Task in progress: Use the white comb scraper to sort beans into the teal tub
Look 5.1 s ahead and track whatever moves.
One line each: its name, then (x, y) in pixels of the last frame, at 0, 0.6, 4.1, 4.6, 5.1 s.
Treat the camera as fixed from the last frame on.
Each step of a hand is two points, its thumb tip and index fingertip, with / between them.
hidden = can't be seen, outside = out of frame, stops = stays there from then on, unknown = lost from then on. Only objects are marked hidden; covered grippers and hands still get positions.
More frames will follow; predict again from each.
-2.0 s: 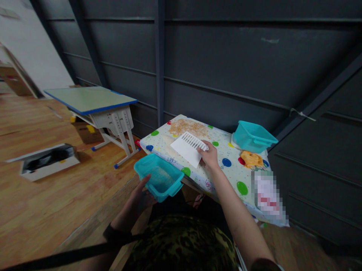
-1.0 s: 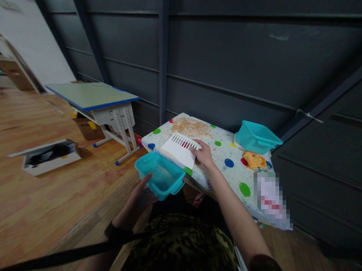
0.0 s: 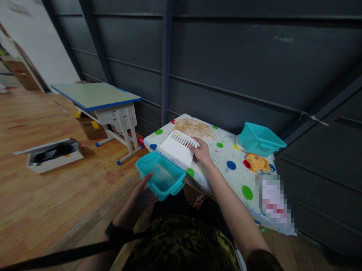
white comb scraper: (179, 148) (182, 144) (198, 142) (194, 140) (190, 142)
right hand: (188, 145)/(189, 138) (190, 144)/(191, 137) (206, 142)/(209, 137) (202, 140)/(203, 135) (198, 142)/(198, 136)

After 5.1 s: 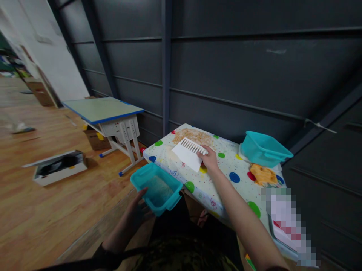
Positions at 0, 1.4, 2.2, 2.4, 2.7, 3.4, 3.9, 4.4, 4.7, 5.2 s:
white comb scraper: (189, 154) (193, 157) (194, 161) (198, 163) (193, 166) (198, 164) (187, 166) (187, 163) (189, 159) (184, 166)
right hand: (197, 153)/(198, 147) (202, 156)/(203, 150) (203, 161)/(204, 153) (207, 163)/(208, 155) (203, 166)/(202, 158) (206, 165)/(208, 157) (196, 168)/(197, 159) (197, 166)/(198, 157) (197, 160)/(198, 152) (193, 167)/(193, 159)

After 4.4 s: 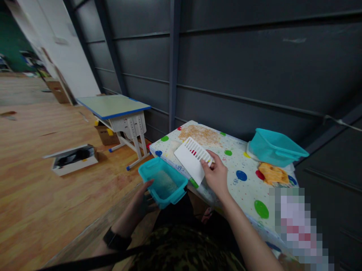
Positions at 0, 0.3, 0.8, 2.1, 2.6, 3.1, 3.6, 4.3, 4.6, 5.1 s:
white comb scraper: (193, 158) (194, 154) (189, 160) (182, 161) (187, 157) (187, 154) (179, 160) (180, 152) stops
teal tub with white grains: (163, 181) (161, 180) (161, 180) (158, 179) (157, 178) (156, 178) stops
left hand: (154, 181)/(156, 186) (152, 179)/(154, 184) (153, 180)/(154, 185) (150, 179)/(151, 183) (149, 178)/(151, 182) stops
right hand: (203, 161)/(204, 152) (203, 156)/(204, 148) (199, 162)/(199, 154) (191, 164)/(192, 154) (195, 160)/(198, 151) (195, 157)/(198, 149) (188, 163)/(190, 153) (188, 153)/(189, 144) stops

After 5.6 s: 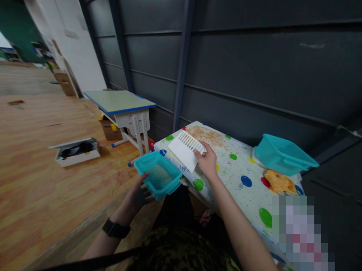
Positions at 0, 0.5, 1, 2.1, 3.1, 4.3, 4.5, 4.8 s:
white comb scraper: (187, 150) (189, 150) (182, 155) (200, 142) (187, 138) (177, 149) (180, 148) (197, 152)
right hand: (195, 151)/(197, 142) (196, 151)/(199, 144) (192, 154)/(193, 147) (207, 145)/(207, 137) (196, 142)/(192, 134) (191, 156)/(185, 148) (194, 155)/(190, 146) (206, 155)/(208, 147)

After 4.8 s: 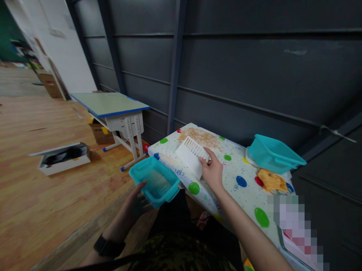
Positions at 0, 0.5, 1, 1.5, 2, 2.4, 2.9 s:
white comb scraper: (192, 155) (195, 163) (186, 167) (191, 160) (184, 163) (181, 153) (179, 152)
right hand: (202, 158)/(203, 149) (203, 163)/(206, 157) (195, 168)/(198, 160) (199, 161)/(202, 155) (193, 163)/(195, 155) (190, 154)/(191, 147) (187, 154)/(190, 147)

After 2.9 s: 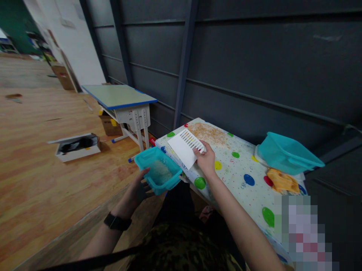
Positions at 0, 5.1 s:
teal tub with white grains: (158, 169) (283, 159)
left hand: (151, 170)/(153, 174) (300, 146)/(297, 144)

